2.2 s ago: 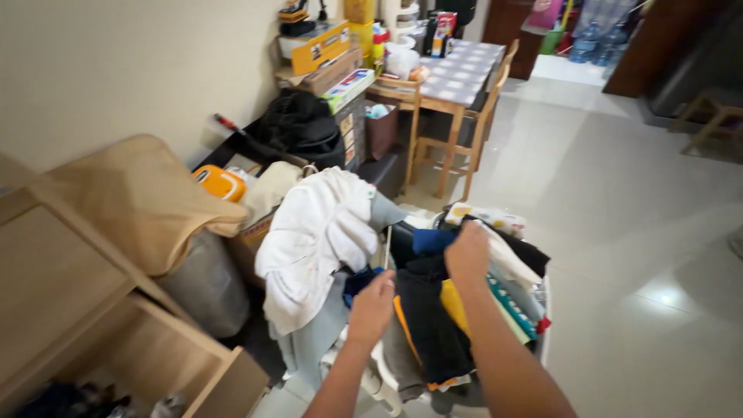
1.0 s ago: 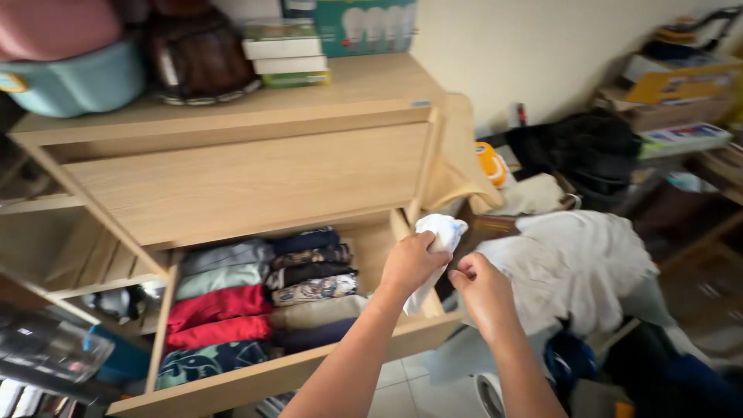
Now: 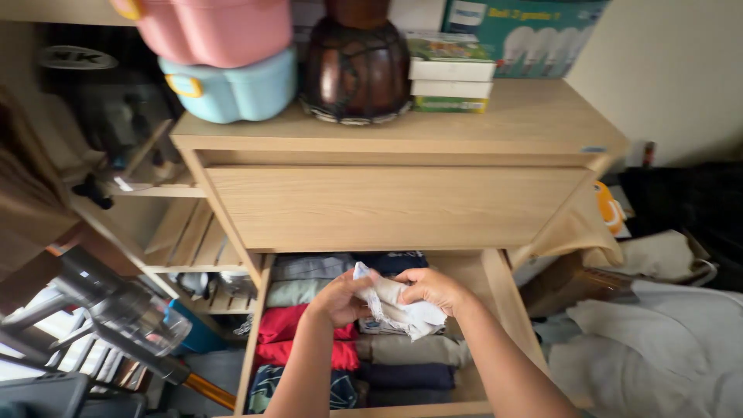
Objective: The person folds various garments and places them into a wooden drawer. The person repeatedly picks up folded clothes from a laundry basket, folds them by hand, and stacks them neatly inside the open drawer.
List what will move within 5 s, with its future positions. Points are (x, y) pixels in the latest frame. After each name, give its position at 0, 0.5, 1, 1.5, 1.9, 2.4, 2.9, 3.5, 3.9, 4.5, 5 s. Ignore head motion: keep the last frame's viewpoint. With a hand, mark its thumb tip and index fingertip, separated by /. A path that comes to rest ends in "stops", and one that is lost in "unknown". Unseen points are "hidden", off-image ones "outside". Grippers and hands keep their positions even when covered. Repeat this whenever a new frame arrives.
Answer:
white folded garment: (395, 304) (318, 258) (313, 264) (308, 265) (320, 262) stops
light blue folded garment: outside outside outside outside outside outside outside outside (714, 415) (414, 355) (395, 387)
left hand: (365, 270)/(376, 270) (296, 259)/(288, 256) (284, 268)/(275, 264) (301, 271)/(300, 262) (295, 275)/(284, 272) (563, 365)/(545, 360) outside outside (718, 390)/(704, 383) (390, 348)/(391, 336) (375, 378)/(377, 373)
right hand: (400, 298)/(390, 287) (348, 258)/(350, 253) (347, 268)/(354, 259) (328, 271)/(320, 256) (356, 271)/(357, 255) (620, 368)/(618, 353) outside outside outside (439, 359)/(423, 342) (420, 392)/(406, 373)

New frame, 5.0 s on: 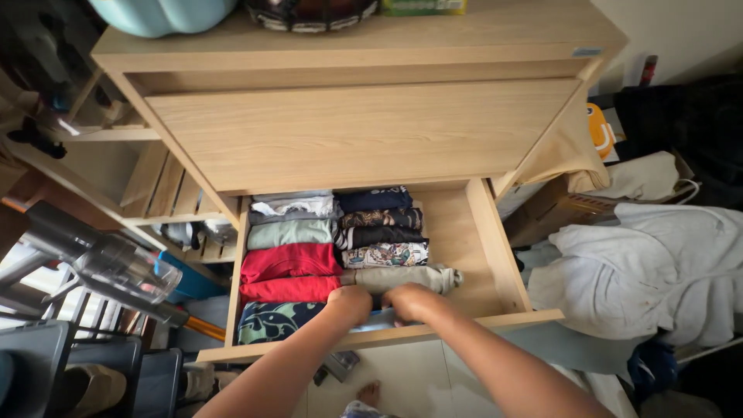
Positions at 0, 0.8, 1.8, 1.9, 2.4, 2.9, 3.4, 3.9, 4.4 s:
light blue folded garment: (377, 320) hidden hidden hidden (393, 317) stops
black folded garment: outside outside outside outside (679, 343) (454, 239) (391, 271) (399, 296) (394, 286)
left hand: (359, 313)/(361, 309) outside outside outside (695, 305)/(682, 299) (456, 209)/(458, 213) (370, 263)/(373, 247) (379, 307)/(368, 286) (372, 287)/(366, 269)
right hand: (401, 323)/(387, 308) outside outside outside (683, 344)/(667, 323) (460, 275)/(469, 241) (415, 284)/(393, 259) (405, 293)/(396, 285) (425, 285)/(429, 259)

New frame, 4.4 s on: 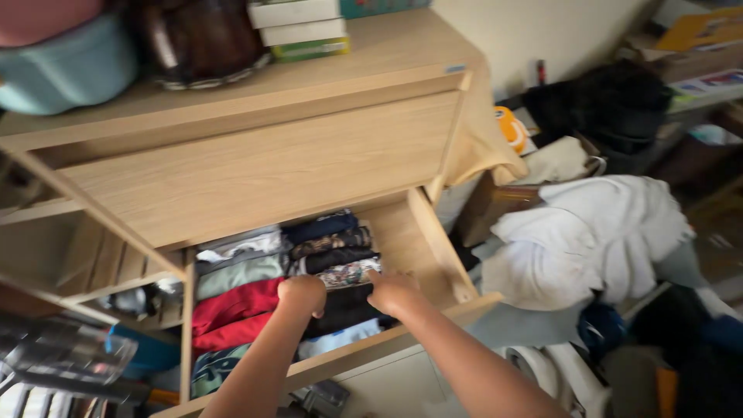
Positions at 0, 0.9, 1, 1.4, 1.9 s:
white garment with colorful print: hidden outside outside outside (549, 258)
left hand: (326, 311)/(319, 295) (724, 394)/(718, 399) (720, 392)/(714, 396) (729, 375)/(727, 384) (545, 244)/(542, 240)
right hand: (373, 297)/(374, 272) outside outside outside (545, 284)/(558, 256)

